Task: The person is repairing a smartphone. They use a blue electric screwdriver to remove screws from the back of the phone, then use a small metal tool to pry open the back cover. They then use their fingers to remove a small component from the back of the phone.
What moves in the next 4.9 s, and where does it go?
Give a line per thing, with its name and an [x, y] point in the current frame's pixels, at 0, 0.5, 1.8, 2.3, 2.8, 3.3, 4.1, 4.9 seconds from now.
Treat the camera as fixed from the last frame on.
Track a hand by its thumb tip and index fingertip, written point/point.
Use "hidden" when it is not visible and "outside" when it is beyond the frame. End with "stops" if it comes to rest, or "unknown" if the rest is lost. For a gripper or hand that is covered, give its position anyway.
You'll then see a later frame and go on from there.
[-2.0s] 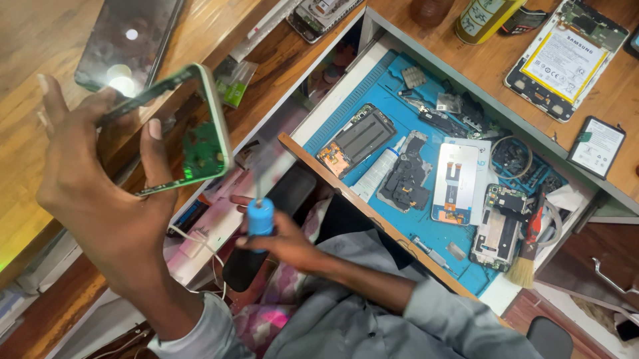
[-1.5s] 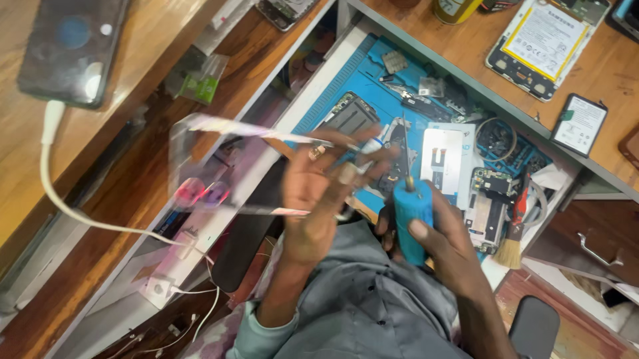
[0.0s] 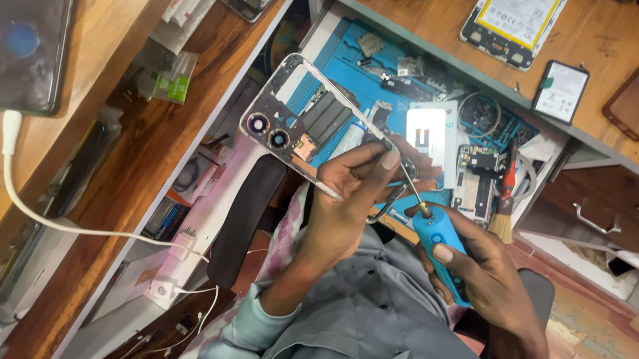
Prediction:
hollow phone frame with camera rings: [324, 138] [343, 151] [345, 132] [371, 116] [426, 200] [409, 206] [397, 201] [394, 201]
blue electric screwdriver: [442, 251] [445, 264] [452, 248] [451, 249] [535, 209] [498, 192] [459, 249] [456, 247]
left hand: [390, 155]/[416, 160] [413, 173]/[426, 134] [421, 153]/[431, 134] [433, 153]/[420, 93] [393, 190]/[407, 150] [418, 161]/[439, 130] [419, 160]/[432, 138] [421, 161]/[430, 144]
right hand: [437, 248]/[419, 211] [439, 261]/[428, 220] [439, 245]/[428, 208] [442, 250]/[440, 213] [505, 207]/[533, 170] [456, 189]/[486, 151] [447, 255]/[442, 211] [438, 253]/[435, 210]

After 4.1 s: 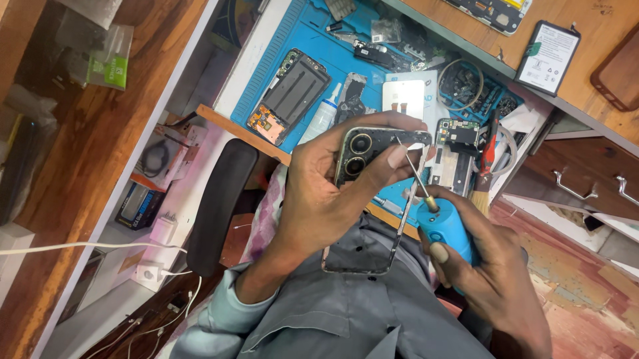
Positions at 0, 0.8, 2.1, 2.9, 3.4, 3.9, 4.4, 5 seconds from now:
hollow phone frame with camera rings: [374, 199] [371, 198] [365, 206] [365, 207] [359, 253] [361, 249] [322, 199] [365, 201]
blue electric screwdriver: [446, 239] [443, 237] [444, 240] [430, 247] [378, 83] hidden hidden hidden
left hand: [398, 152]/[413, 123] [401, 153]/[412, 130] [395, 156]/[409, 136] [385, 158]/[386, 133] [364, 186]/[381, 179] [375, 215]/[409, 195] [275, 145]/[331, 119] [318, 121]/[363, 125]
right hand: [433, 246]/[429, 198] [424, 245]/[421, 198] [426, 251]/[421, 206] [420, 247]/[414, 205] [371, 117]/[392, 5] outside [402, 4]/[422, 2] [487, 204]/[492, 196]

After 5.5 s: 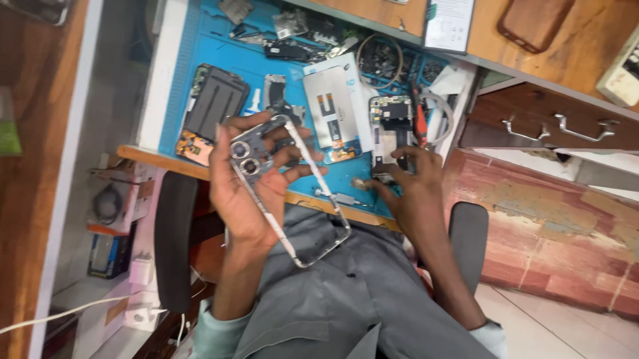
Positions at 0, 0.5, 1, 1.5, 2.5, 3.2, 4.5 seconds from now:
hollow phone frame with camera rings: [290, 189] [286, 194] [285, 195] [294, 192] [320, 179] [316, 192] [313, 197]
phone chassis with exposed motherboard: [392, 137] [385, 135] [412, 123] [411, 111] [367, 113] stops
left hand: [217, 132]/[267, 118] [213, 132]/[265, 124] [217, 134]/[263, 126] [232, 142]/[277, 117] [264, 149]/[305, 107] [251, 144]/[314, 115] [258, 154]/[316, 131]
right hand: [372, 184]/[382, 169] [368, 180]/[387, 148] [407, 165]/[440, 121] [398, 159]/[409, 154] [331, 134]/[345, 103] [308, 139]/[314, 119] [312, 143]/[316, 133]

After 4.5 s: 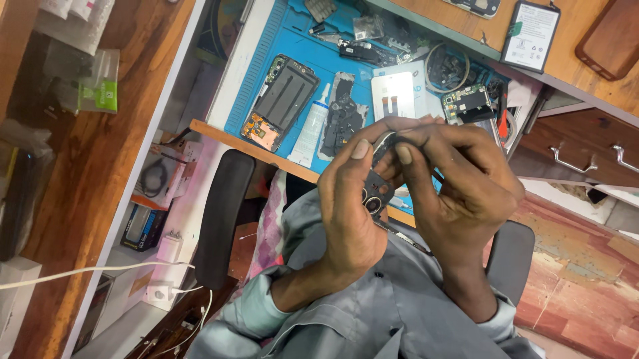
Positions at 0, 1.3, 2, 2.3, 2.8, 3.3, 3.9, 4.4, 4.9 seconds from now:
left hand: [358, 142]/[411, 129] [366, 148]/[415, 137] [367, 148]/[408, 131] [366, 152]/[410, 139] [365, 155]/[413, 135] [368, 155]/[415, 139] [369, 153]/[411, 143] [368, 154]/[418, 134] [367, 153]/[420, 140]
right hand: [402, 141]/[411, 131] [401, 154]/[410, 141] [401, 154]/[409, 145] [411, 157]/[415, 148] [409, 159]/[428, 143] [408, 168]/[419, 152] [402, 163]/[408, 152] [408, 155]/[420, 142] [410, 162]/[418, 151]

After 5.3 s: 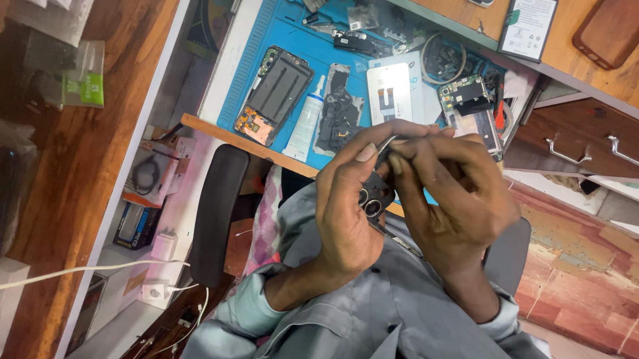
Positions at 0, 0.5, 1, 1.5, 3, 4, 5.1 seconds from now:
hollow phone frame with camera rings: [393, 199] [393, 206] [389, 201] [387, 198] [386, 199] [378, 202] [385, 216]
left hand: [362, 151]/[418, 135] [361, 151]/[417, 138] [361, 150]/[419, 132] [364, 151]/[412, 132] [356, 149]/[411, 129] [353, 154]/[402, 132] [374, 149]/[397, 104]
right hand: [398, 155]/[407, 144] [404, 163]/[421, 149] [387, 168]/[403, 156] [394, 154]/[410, 142] [381, 172]/[391, 159] [375, 172]/[389, 158] [454, 130]/[450, 119]

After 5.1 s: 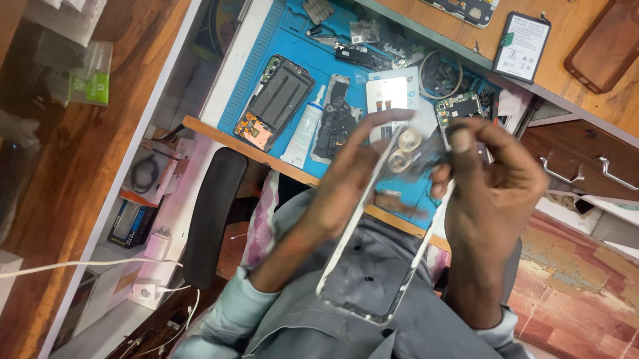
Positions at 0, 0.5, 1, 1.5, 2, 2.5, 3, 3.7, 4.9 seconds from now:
hollow phone frame with camera rings: [387, 219] [430, 259] [407, 205] [407, 208] [405, 215] [406, 214] [403, 212] [404, 215] [398, 210]
left hand: [380, 154]/[403, 111] [377, 152]/[419, 112] [348, 132]/[419, 119] [382, 156]/[430, 131] [376, 165]/[429, 129] [381, 169]/[434, 140] [373, 162]/[428, 128] [372, 167]/[427, 132] [371, 166]/[425, 138]
right hand: [457, 138]/[454, 127] [453, 150]/[452, 142] [430, 158]/[443, 140] [418, 149]/[434, 135] [420, 160]/[430, 148] [410, 156]/[423, 150] [417, 153]/[430, 138] [421, 152]/[434, 138] [396, 157]/[406, 153]

